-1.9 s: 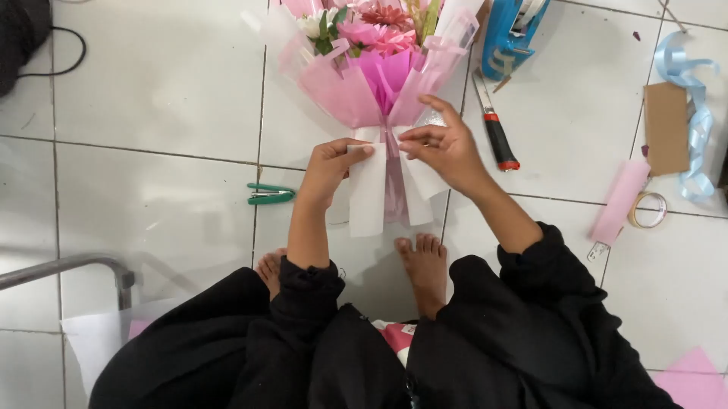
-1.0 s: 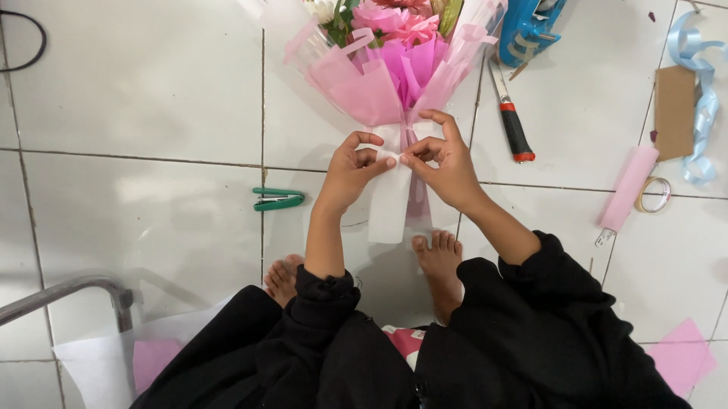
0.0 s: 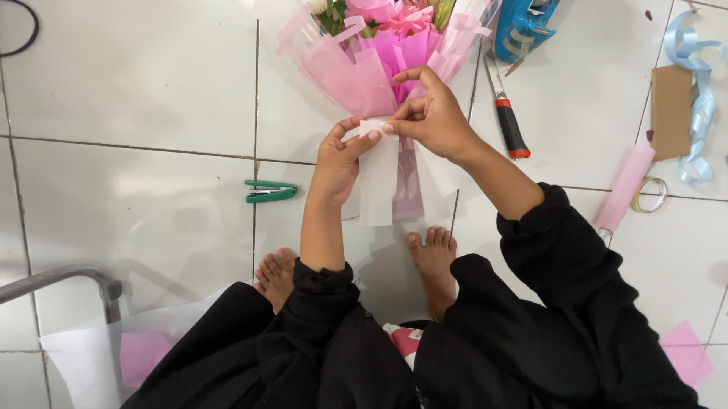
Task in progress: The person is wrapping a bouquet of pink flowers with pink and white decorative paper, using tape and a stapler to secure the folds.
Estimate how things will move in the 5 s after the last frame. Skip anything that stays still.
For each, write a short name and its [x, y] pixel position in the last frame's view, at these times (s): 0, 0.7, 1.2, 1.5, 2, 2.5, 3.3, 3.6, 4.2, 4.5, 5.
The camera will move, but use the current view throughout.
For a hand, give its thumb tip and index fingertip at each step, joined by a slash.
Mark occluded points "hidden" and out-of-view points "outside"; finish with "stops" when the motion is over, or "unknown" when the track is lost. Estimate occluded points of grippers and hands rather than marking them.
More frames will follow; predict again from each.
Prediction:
left hand: [376, 133]/[364, 122] [365, 136]/[356, 126] [394, 141]/[359, 116] [395, 142]/[370, 116] [380, 131]/[380, 131] [377, 132]/[378, 141] [392, 134]/[387, 122] [386, 130]/[382, 123] [381, 131]/[377, 134] stops
right hand: [382, 128]/[393, 86] [378, 136]/[381, 90] [383, 129]/[388, 96] [385, 129]/[386, 96] [390, 132]/[386, 97] [387, 130]/[387, 96] [385, 117]/[378, 112] [392, 105]/[388, 90] [401, 118]/[395, 88] [418, 123]/[394, 103] [435, 123]/[406, 93]

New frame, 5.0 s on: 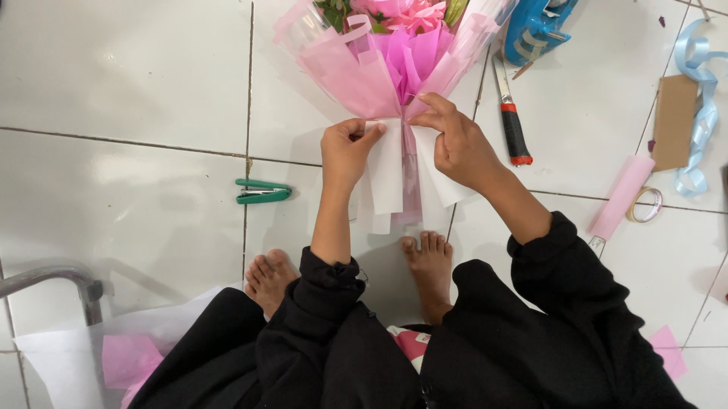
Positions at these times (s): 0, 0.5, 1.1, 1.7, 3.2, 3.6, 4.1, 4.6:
folded white wrapping paper: [386, 168] [384, 168] [387, 167] [388, 168] [375, 163] stops
left hand: [381, 130]/[377, 132] [379, 132]/[375, 134] [383, 127]/[378, 130] [375, 123]/[376, 130] [370, 124]/[371, 133] stops
right hand: [445, 130]/[417, 98] [461, 122]/[436, 90] [425, 139]/[391, 111] [418, 145]/[381, 108] [412, 149]/[381, 118] stops

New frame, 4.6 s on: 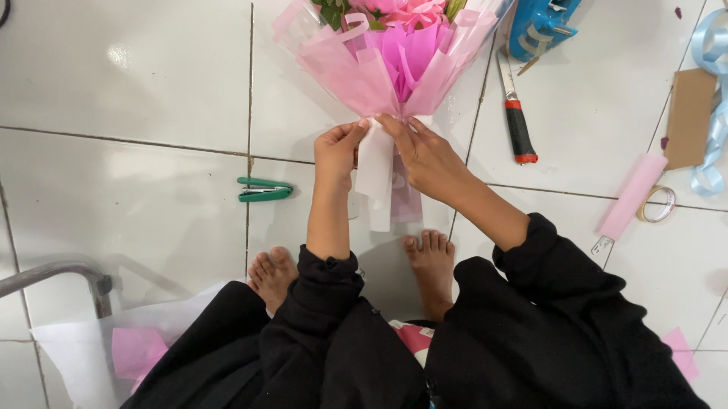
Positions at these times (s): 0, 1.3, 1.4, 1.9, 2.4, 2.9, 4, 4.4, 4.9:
left hand: [366, 123]/[367, 128] [368, 124]/[362, 123] [368, 124]/[355, 123] [368, 124]/[355, 127] [368, 121]/[362, 120] [382, 118]/[371, 126] [380, 123]/[369, 128] stops
right hand: [413, 147]/[380, 117] [411, 149]/[376, 117] [411, 149]/[378, 117] [411, 147]/[379, 116] [418, 150]/[381, 111] [425, 150]/[388, 107] [441, 123]/[439, 121] [400, 119]/[404, 119] [421, 110]/[426, 111]

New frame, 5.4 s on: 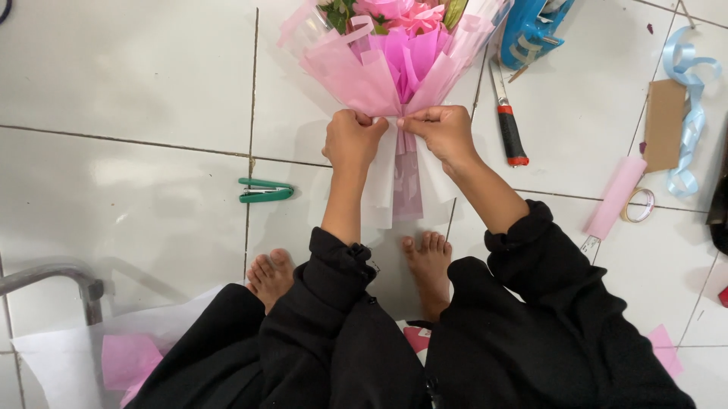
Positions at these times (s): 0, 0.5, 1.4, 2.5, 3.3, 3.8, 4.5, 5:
left hand: [379, 125]/[372, 130] [380, 125]/[373, 129] [381, 123]/[372, 128] [385, 122]/[372, 129] [383, 122]/[371, 127] [385, 122]/[370, 128] [379, 124]/[369, 130] [358, 139]/[371, 128]
right hand: [398, 122]/[405, 122] [394, 122]/[401, 120] [390, 121]/[398, 123] [399, 123]/[405, 125] [402, 120]/[415, 121] [403, 123]/[421, 121] [408, 132]/[392, 127] [409, 135]/[390, 129]

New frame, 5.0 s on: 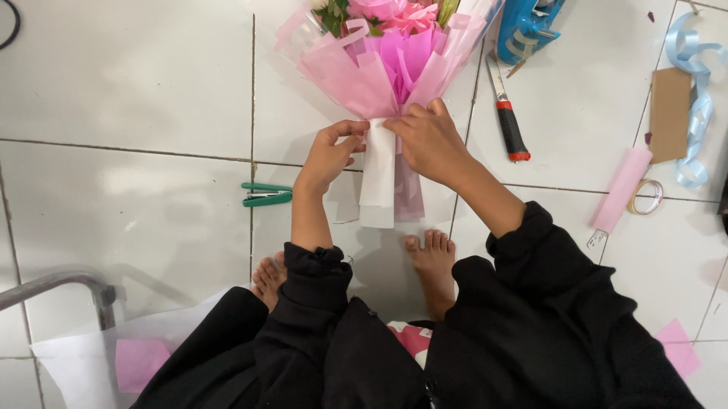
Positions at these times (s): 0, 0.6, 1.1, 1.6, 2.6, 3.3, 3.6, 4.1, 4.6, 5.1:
left hand: [357, 140]/[370, 129] [363, 141]/[371, 130] [367, 135]/[373, 129] [369, 131]/[373, 131] [381, 143]/[373, 132] [389, 124]/[372, 133] [386, 127]/[374, 138] [386, 128]/[375, 141] [392, 124]/[361, 136] [396, 124]/[366, 134]
right hand: [407, 134]/[389, 129] [403, 134]/[391, 127] [399, 130]/[395, 126] [392, 130]/[396, 126] [396, 133]/[395, 129] [422, 129]/[405, 117] [437, 127]/[421, 130] [460, 129]/[437, 120] [552, 79]/[545, 71] [562, 13]/[558, 9]

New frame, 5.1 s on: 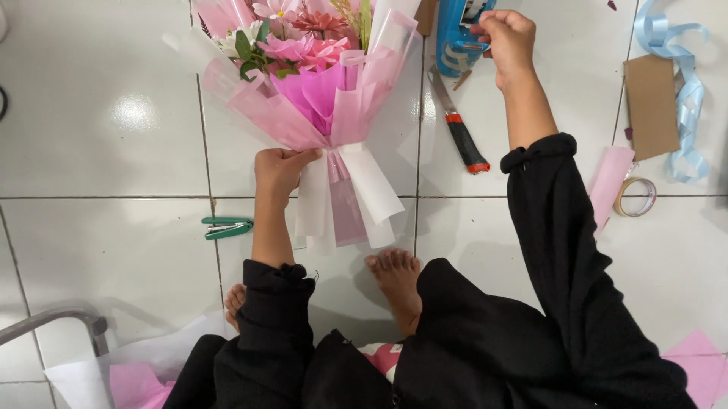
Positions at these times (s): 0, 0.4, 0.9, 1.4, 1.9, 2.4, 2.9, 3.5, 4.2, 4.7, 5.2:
folded white wrapping paper: [312, 198] [312, 197] [313, 198] [313, 197] [313, 197] [313, 199] [315, 198] [319, 206] [344, 198] stops
piece of clear tape: hidden hidden [473, 25] [468, 59] [469, 55] [474, 56] [378, 135] [291, 157] [336, 153] stops
left hand: [320, 155]/[282, 170] [320, 154]/[285, 171] [321, 154]/[285, 172] [320, 154]/[286, 173] [321, 154]/[280, 171] [320, 156]/[279, 175] [316, 160]/[306, 168] [316, 160]/[300, 170] [331, 155]/[322, 162] [336, 151]/[324, 160] [338, 151]/[325, 160]
right hand: [484, 22]/[480, 19] [475, 27]/[483, 26] [481, 22]/[489, 22] [471, 66]/[478, 55] [468, 64]/[471, 43] [481, 69]/[469, 46] [382, 145]/[374, 130] [305, 185]/[280, 136] [336, 161]/[343, 149] [332, 161]/[337, 148] [329, 157]/[335, 146]

